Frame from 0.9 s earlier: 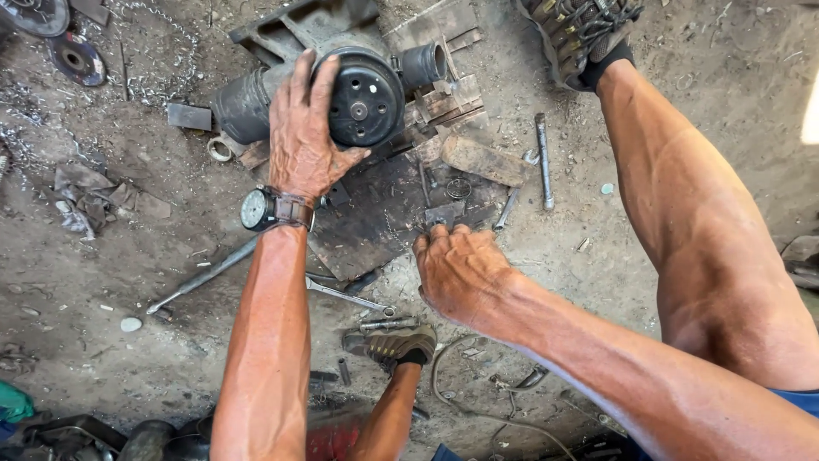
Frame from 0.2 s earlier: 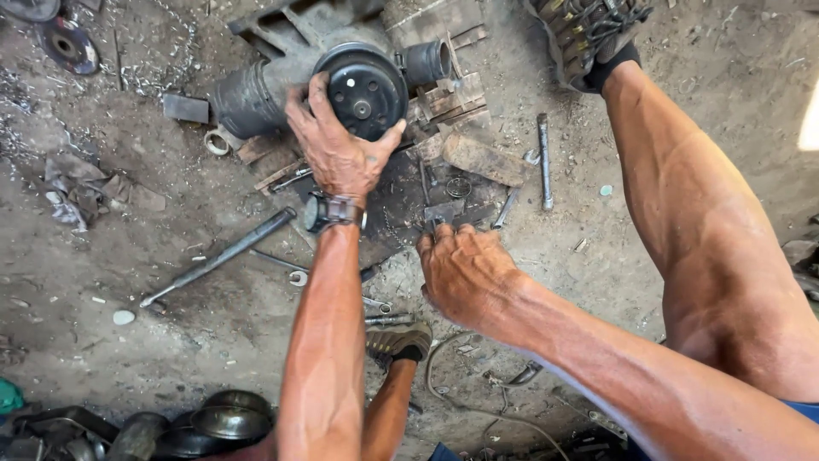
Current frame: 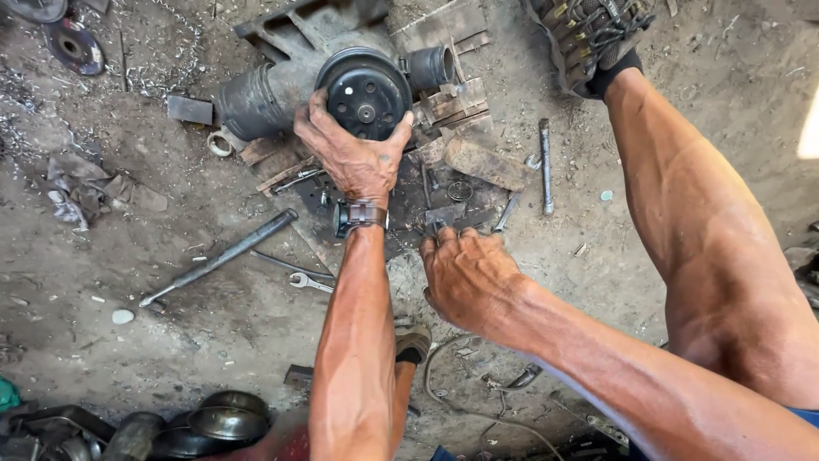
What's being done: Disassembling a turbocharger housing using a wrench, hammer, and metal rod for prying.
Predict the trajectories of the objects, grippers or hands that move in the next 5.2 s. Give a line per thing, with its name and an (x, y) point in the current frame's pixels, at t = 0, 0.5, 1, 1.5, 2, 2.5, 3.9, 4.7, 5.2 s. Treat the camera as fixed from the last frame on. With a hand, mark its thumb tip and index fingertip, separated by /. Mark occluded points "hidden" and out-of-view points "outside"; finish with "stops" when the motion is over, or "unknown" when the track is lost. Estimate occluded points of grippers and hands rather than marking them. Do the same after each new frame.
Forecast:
left hand: (409, 113)/(322, 92) (408, 114)/(321, 96) (409, 110)/(320, 108) (393, 116)/(311, 118) (357, 119)/(310, 88) (360, 127)/(302, 96) (356, 132)/(321, 118) (358, 135)/(325, 117) (341, 134)/(324, 118)
right hand: (437, 283)/(428, 244) (424, 281)/(435, 241) (424, 283)/(435, 243) (447, 241)/(463, 206) (360, 114)/(391, 70) (359, 117)/(380, 61) (362, 122)/(371, 43) (376, 120)/(372, 44) (383, 115)/(373, 49)

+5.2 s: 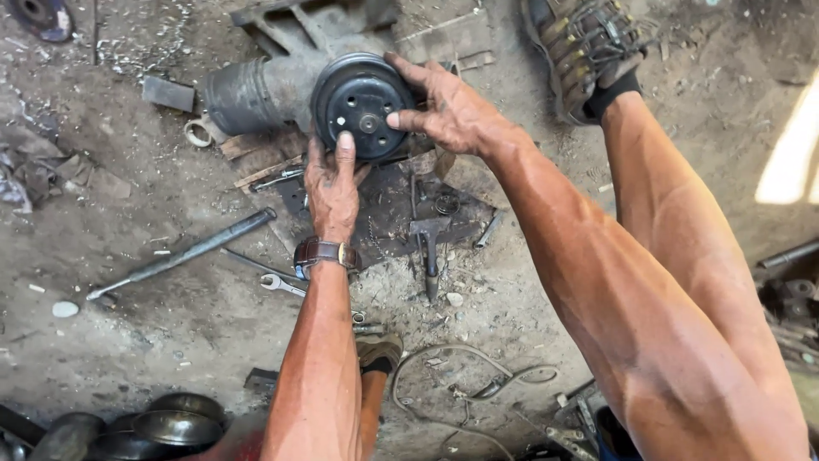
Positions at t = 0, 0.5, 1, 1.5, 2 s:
black round metal pulley: (365, 109) (366, 109) (366, 112) (360, 105) (343, 100)
left hand: (344, 140)/(323, 120) (344, 141)/(326, 121) (345, 143)/(328, 121) (343, 137)/(321, 121) (289, 96)/(279, 86)
right hand: (389, 126)/(384, 56) (388, 125)/(384, 56) (391, 123)/(383, 57) (388, 120)/(383, 54) (370, 18)/(375, 13)

